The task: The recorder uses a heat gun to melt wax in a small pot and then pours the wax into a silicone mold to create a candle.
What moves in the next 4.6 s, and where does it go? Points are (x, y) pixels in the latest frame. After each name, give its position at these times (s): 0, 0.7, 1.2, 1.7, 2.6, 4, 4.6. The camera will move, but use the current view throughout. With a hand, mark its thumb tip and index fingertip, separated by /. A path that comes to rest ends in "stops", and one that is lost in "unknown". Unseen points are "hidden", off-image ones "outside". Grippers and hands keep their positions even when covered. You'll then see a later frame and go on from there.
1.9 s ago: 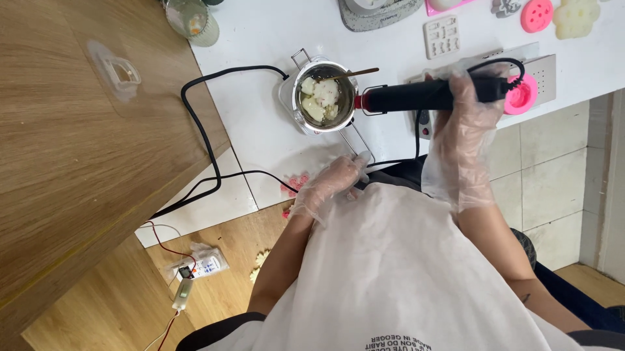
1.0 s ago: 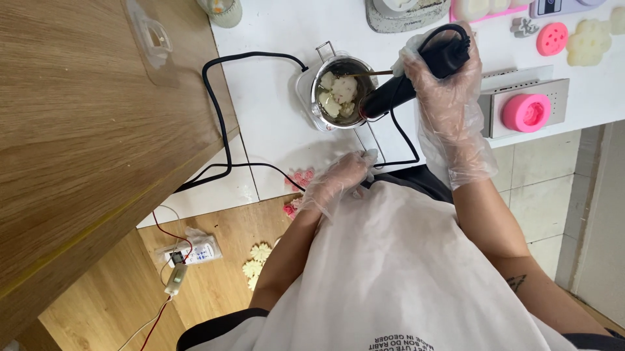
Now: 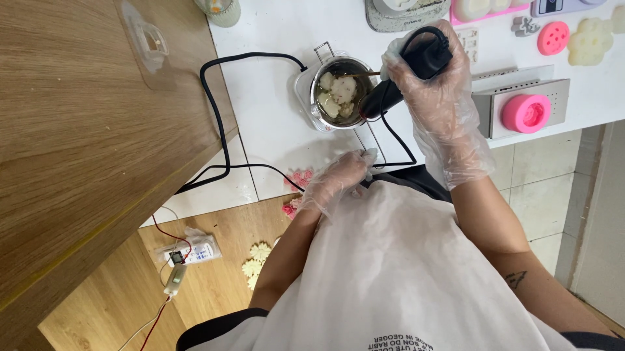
black heat gun with red nozzle: (400, 83) (392, 83) (385, 83) (385, 78) (383, 77) (381, 77) (389, 75)
right hand: (389, 58)/(410, 55) (378, 59)/(397, 50) (376, 59)/(392, 49) (380, 53)/(396, 44) (375, 54)/(392, 42) (368, 53)/(384, 44) (374, 51)/(392, 43)

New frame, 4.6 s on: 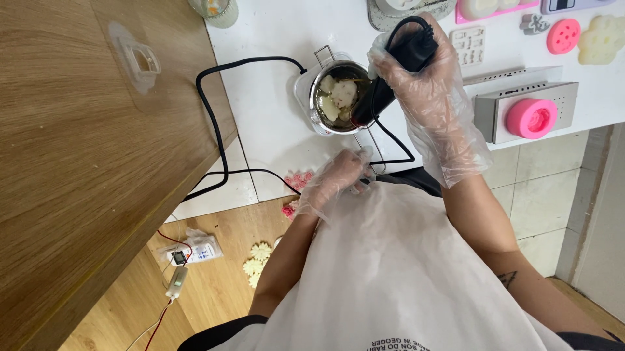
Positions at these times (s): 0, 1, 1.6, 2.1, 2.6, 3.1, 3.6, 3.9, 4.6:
black heat gun with red nozzle: (390, 82) (458, 49) (467, 76) (447, 86) (426, 79) (429, 76) stops
small steel melting pot with wire handle: (343, 97) (342, 100) (347, 103) (340, 105) (342, 111) (343, 108) (332, 96) stops
left hand: (369, 147)/(367, 172) (366, 144)/(365, 166) (364, 144)/(365, 170) (356, 147)/(360, 169) (355, 151)/(355, 169) (353, 150)/(352, 164) (348, 159)/(338, 145) (345, 161)/(338, 140) (343, 154)/(338, 138)
right hand: (374, 57)/(393, 49) (491, 17)/(524, 2) (528, 39)/(513, 42) (503, 51)/(492, 58) (484, 41)/(477, 48) stops

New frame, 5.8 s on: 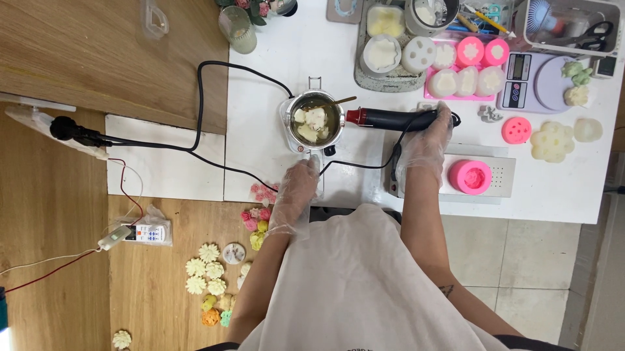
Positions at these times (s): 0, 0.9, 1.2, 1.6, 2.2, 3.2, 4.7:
black heat gun with red nozzle: (399, 120) (404, 110) (406, 108) (404, 104) (406, 84) (366, 66) (329, 62)
left hand: (309, 171)/(309, 161) (310, 156)/(308, 174) (311, 158)/(307, 173) (311, 162)/(306, 167) (307, 177)/(307, 159) (313, 160)/(312, 174) (311, 162)/(310, 180)
right hand: (444, 102)/(440, 109) (452, 86)/(444, 92) (451, 82)/(447, 85) (439, 75)/(443, 78) (445, 58)/(454, 58) (381, 29)/(397, 19) (324, 19)/(339, 14)

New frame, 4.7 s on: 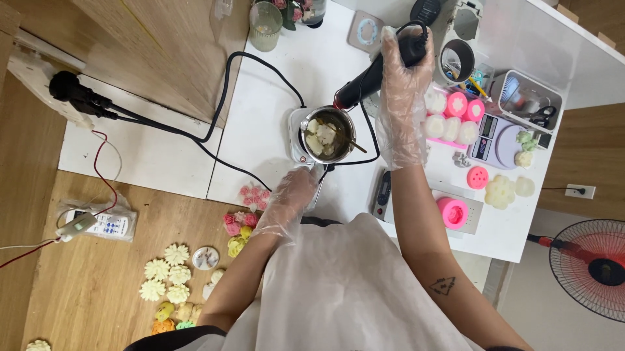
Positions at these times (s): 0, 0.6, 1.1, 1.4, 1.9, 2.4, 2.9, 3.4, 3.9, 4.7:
black heat gun with red nozzle: (376, 75) (364, 71) (358, 70) (347, 64) (340, 63) (344, 65) (337, 67) (325, 70) (316, 68) (325, 149)
left hand: (318, 166)/(309, 185) (316, 166)/(310, 184) (318, 166)/(312, 187) (320, 165)/(313, 185) (317, 170)/(314, 175) (305, 187)/(314, 162) (307, 187)/(314, 165) (315, 174)/(312, 176) (313, 174)/(311, 171) (311, 194)/(305, 184)
right hand: (387, 36)/(398, 36) (370, 29)/(383, 23) (361, 26)/(372, 26) (338, 16)/(349, 17) (324, 16)/(336, 17) (329, 18)/(341, 20) (319, 25)/(335, 20) (305, 29)/(316, 28) (289, 28)/(305, 26) (311, 186)/(296, 175)

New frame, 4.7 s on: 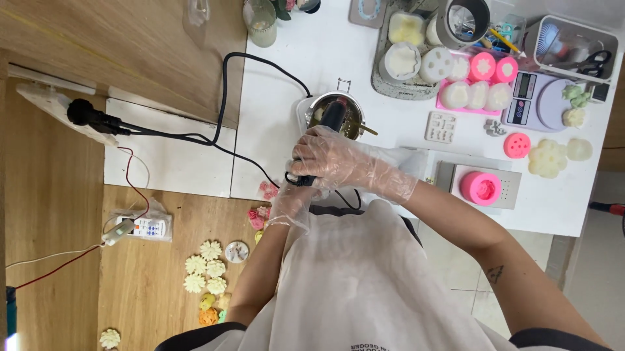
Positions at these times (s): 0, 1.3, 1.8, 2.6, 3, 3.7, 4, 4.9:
left hand: (323, 183)/(317, 173) (318, 189)/(312, 168) (317, 191)/(308, 172) (310, 200)/(309, 181) stops
right hand: (312, 178)/(293, 170) (304, 172)/(289, 162) (302, 173)/(286, 164) (300, 178)/(288, 173) (299, 183)/(283, 175) (295, 175)/(280, 173) stops

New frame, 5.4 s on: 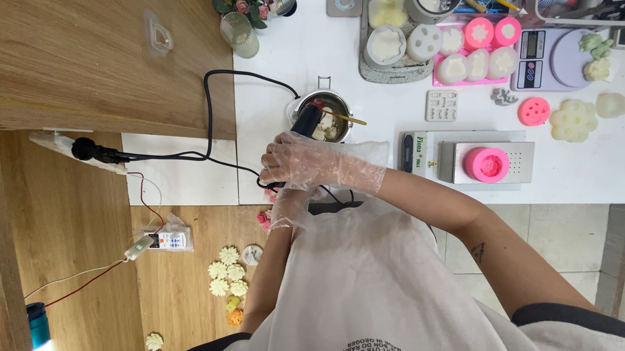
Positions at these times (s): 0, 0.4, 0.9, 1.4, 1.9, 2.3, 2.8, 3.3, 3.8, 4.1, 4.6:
black heat gun with red nozzle: (296, 139) (296, 139) (298, 137) (300, 136) (302, 135) (365, 94) (374, 94) (372, 96) (391, 88) (366, 94) (329, 102)
small steel melting pot with wire handle: (323, 116) (323, 116) (325, 117) (325, 117) (324, 117) (321, 118) (325, 118) (322, 118) (323, 116) (317, 125) (319, 132)
left hand: (315, 191)/(312, 175) (313, 190)/(315, 170) (319, 182)/(317, 179) (317, 189)/(316, 181) (317, 178)/(315, 176) (317, 155)/(316, 174) (318, 174)/(320, 155) (317, 149)/(317, 175) (313, 164)/(306, 163) (300, 188)/(298, 164) (307, 171)/(306, 171)
right hand: (283, 179)/(264, 178) (279, 178)/(264, 177) (280, 176)/(266, 175) (279, 176)/(265, 175) (282, 171)/(267, 169) (349, 88)/(369, 77) (417, 62)/(429, 55) (381, 57)/(393, 60) (431, 39)/(439, 32) (419, 58)/(414, 66) (385, 65)/(375, 69)

